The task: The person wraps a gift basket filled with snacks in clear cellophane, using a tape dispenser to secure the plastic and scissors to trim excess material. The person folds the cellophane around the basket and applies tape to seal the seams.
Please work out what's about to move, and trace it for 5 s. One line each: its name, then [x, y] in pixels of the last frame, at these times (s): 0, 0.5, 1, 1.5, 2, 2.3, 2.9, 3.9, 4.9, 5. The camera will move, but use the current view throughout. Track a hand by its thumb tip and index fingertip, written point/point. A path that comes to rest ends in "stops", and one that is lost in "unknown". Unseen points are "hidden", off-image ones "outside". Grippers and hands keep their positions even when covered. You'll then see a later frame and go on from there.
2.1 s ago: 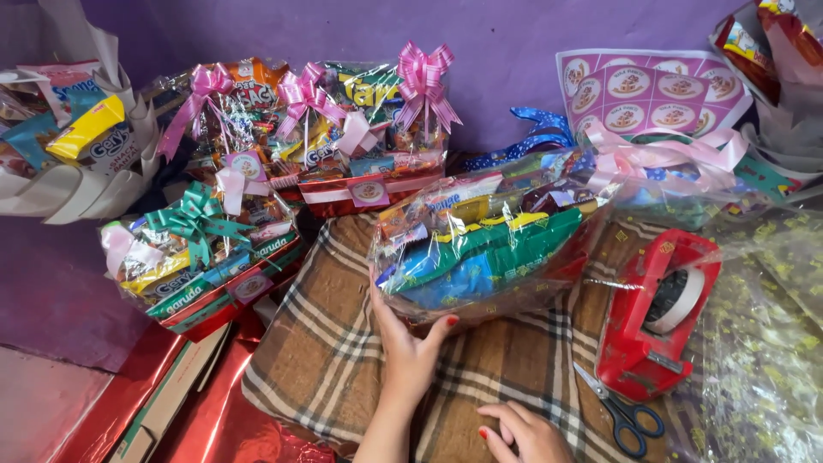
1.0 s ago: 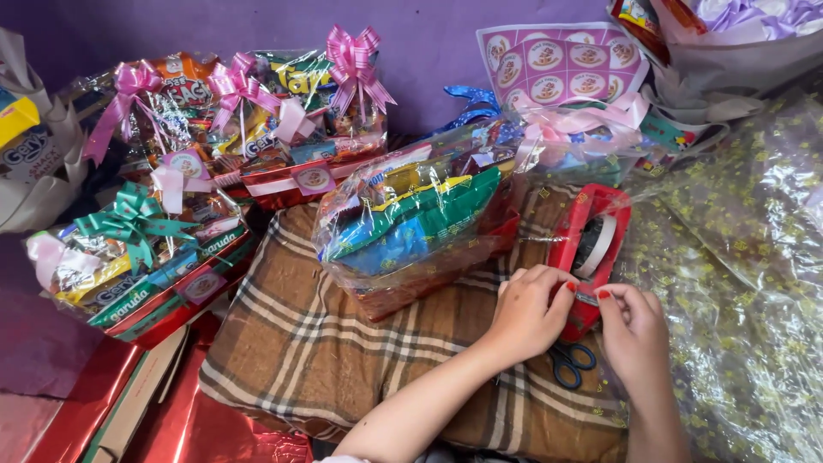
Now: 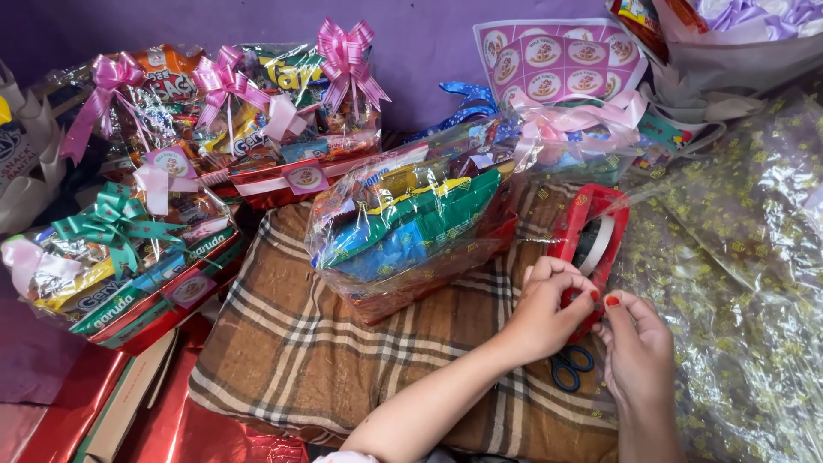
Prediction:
left hand: [588, 292]/[592, 294] [571, 317]/[575, 317] [577, 313]/[573, 315] [576, 310]/[573, 315] [576, 318]/[573, 323] [541, 327]/[534, 308] [433, 297]/[441, 266] [439, 303]/[448, 270] stops
right hand: [607, 298]/[595, 294] [587, 327]/[586, 320] [586, 329]/[585, 322] [585, 327]/[584, 320] [585, 336]/[581, 330] [580, 336]/[573, 331] [473, 270]/[475, 258] [475, 234]/[482, 230] [477, 247]/[501, 239] [481, 257]/[502, 248]

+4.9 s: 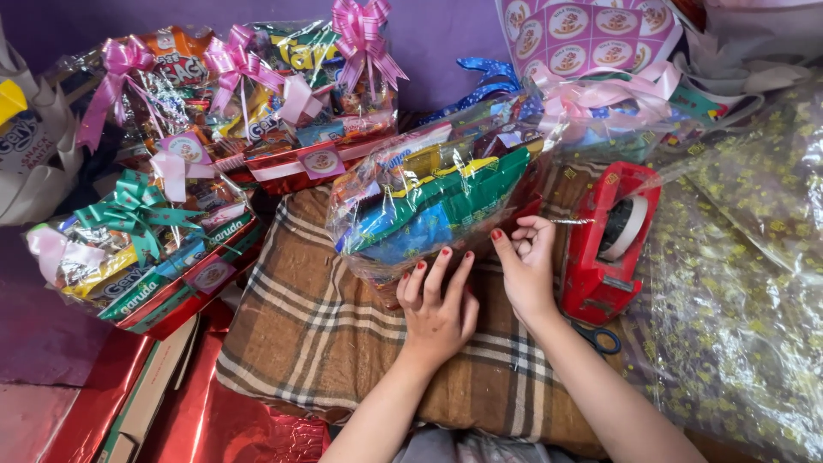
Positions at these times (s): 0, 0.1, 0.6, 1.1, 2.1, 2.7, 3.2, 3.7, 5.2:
left hand: [463, 290]/[474, 257] [463, 292]/[474, 261] [526, 316]/[534, 281] [573, 309]/[580, 281] [576, 316]/[577, 280] [577, 324]/[577, 283] [527, 324]/[530, 298] [402, 297]/[355, 296] [417, 295]/[353, 272]
right hand: [500, 230]/[525, 222] [504, 241]/[526, 231] [643, 290]/[645, 279] [621, 277]/[621, 273] [613, 298]/[606, 311] [610, 299]/[608, 310] [570, 307]/[564, 303] [454, 296]/[450, 294] [488, 299]/[494, 303]

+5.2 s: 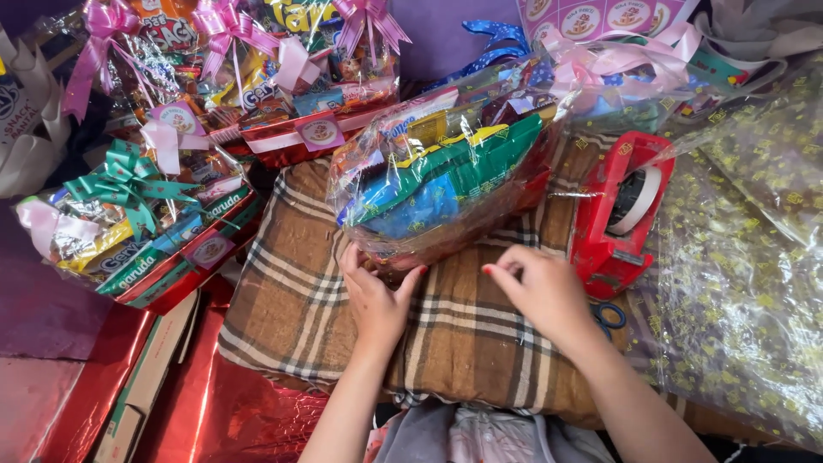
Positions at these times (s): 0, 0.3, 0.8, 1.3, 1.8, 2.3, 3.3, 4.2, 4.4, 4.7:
left hand: [422, 268]/[357, 244] [420, 267]/[359, 244] [434, 285]/[365, 255] [543, 320]/[544, 274] [564, 321]/[570, 273] [566, 322]/[569, 274] [562, 330]/[562, 278] [558, 332]/[555, 281] stops
right hand: [495, 271]/[501, 276] [640, 257]/[645, 255] [640, 254]/[629, 251] [654, 256]/[641, 251] [632, 278]/[621, 272] [622, 291]/[613, 295] [618, 269]/[619, 291] stops

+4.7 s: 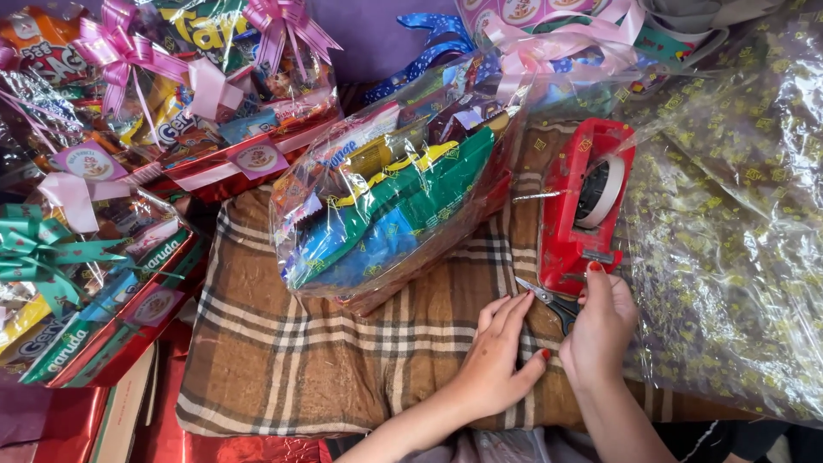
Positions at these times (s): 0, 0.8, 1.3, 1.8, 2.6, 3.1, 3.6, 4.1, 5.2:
left hand: [540, 353]/[530, 294] [541, 351]/[530, 291] [497, 332]/[500, 313] [384, 303]/[315, 308] [389, 293]/[332, 293] [388, 293]/[332, 294] [386, 294]/[336, 295] stops
right hand: [593, 272]/[593, 297] [592, 271]/[591, 295] [514, 277]/[514, 268] [442, 292]/[442, 287] [420, 284]/[429, 283] [418, 278]/[435, 278] [439, 269]/[457, 270] [453, 257]/[477, 263] [467, 229]/[478, 226]

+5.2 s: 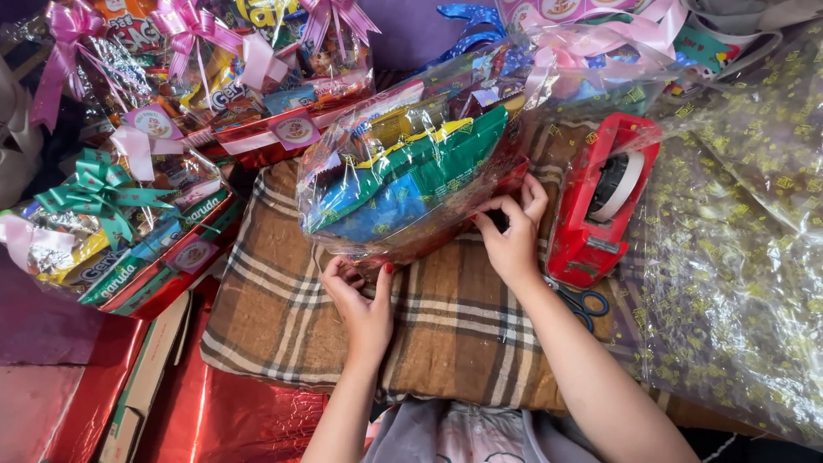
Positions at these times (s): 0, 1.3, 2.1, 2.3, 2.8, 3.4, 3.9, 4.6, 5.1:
cellophane-wrapped red snack basket with green and blue packets: [414, 171] [379, 185] [374, 188] [374, 186] [379, 186] [383, 183] [378, 186] [331, 220] [338, 212]
left hand: [387, 266]/[342, 258] [400, 260]/[320, 247] [445, 263]/[403, 233] [438, 267]/[403, 237] [455, 264]/[447, 236] [471, 273]/[495, 252] [492, 256]/[500, 242] [410, 360]/[414, 349] [485, 382]/[470, 362]
right hand: [475, 211]/[486, 208] [436, 266]/[443, 262] [522, 264]/[545, 242] [531, 265]/[552, 232] [680, 142]/[751, 108] [718, 182]/[745, 143] [767, 168]/[771, 143] outside [578, 375]/[606, 313]

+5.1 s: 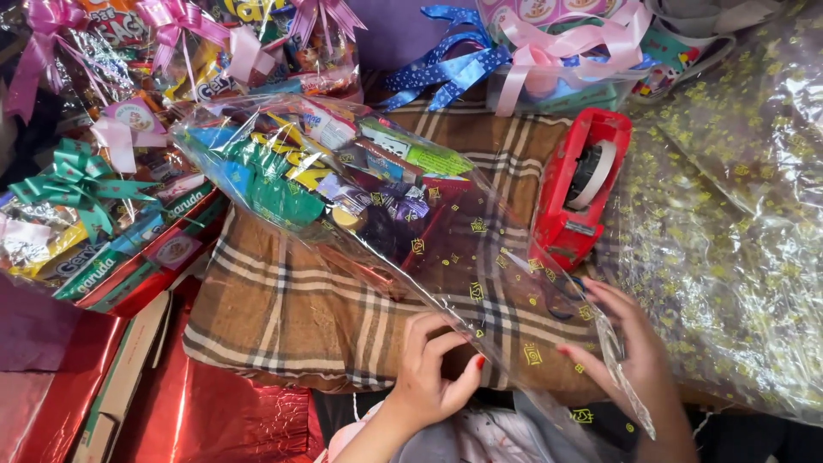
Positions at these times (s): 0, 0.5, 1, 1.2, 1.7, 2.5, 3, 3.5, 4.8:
left hand: [477, 355]/[463, 335] [481, 344]/[457, 318] [441, 342]/[433, 314] [453, 345]/[450, 316] [507, 357]/[501, 322] [490, 355]/[492, 343] [488, 368]/[490, 364] [492, 375]/[487, 371] [545, 306]/[539, 314]
right hand: [565, 351]/[590, 288] [555, 330]/[559, 317] [488, 371]/[475, 360] [499, 371]/[495, 367] [534, 369]/[538, 366] [534, 362]/[527, 354] [589, 253]/[506, 225] [532, 313]/[478, 251] [528, 255]/[491, 227]

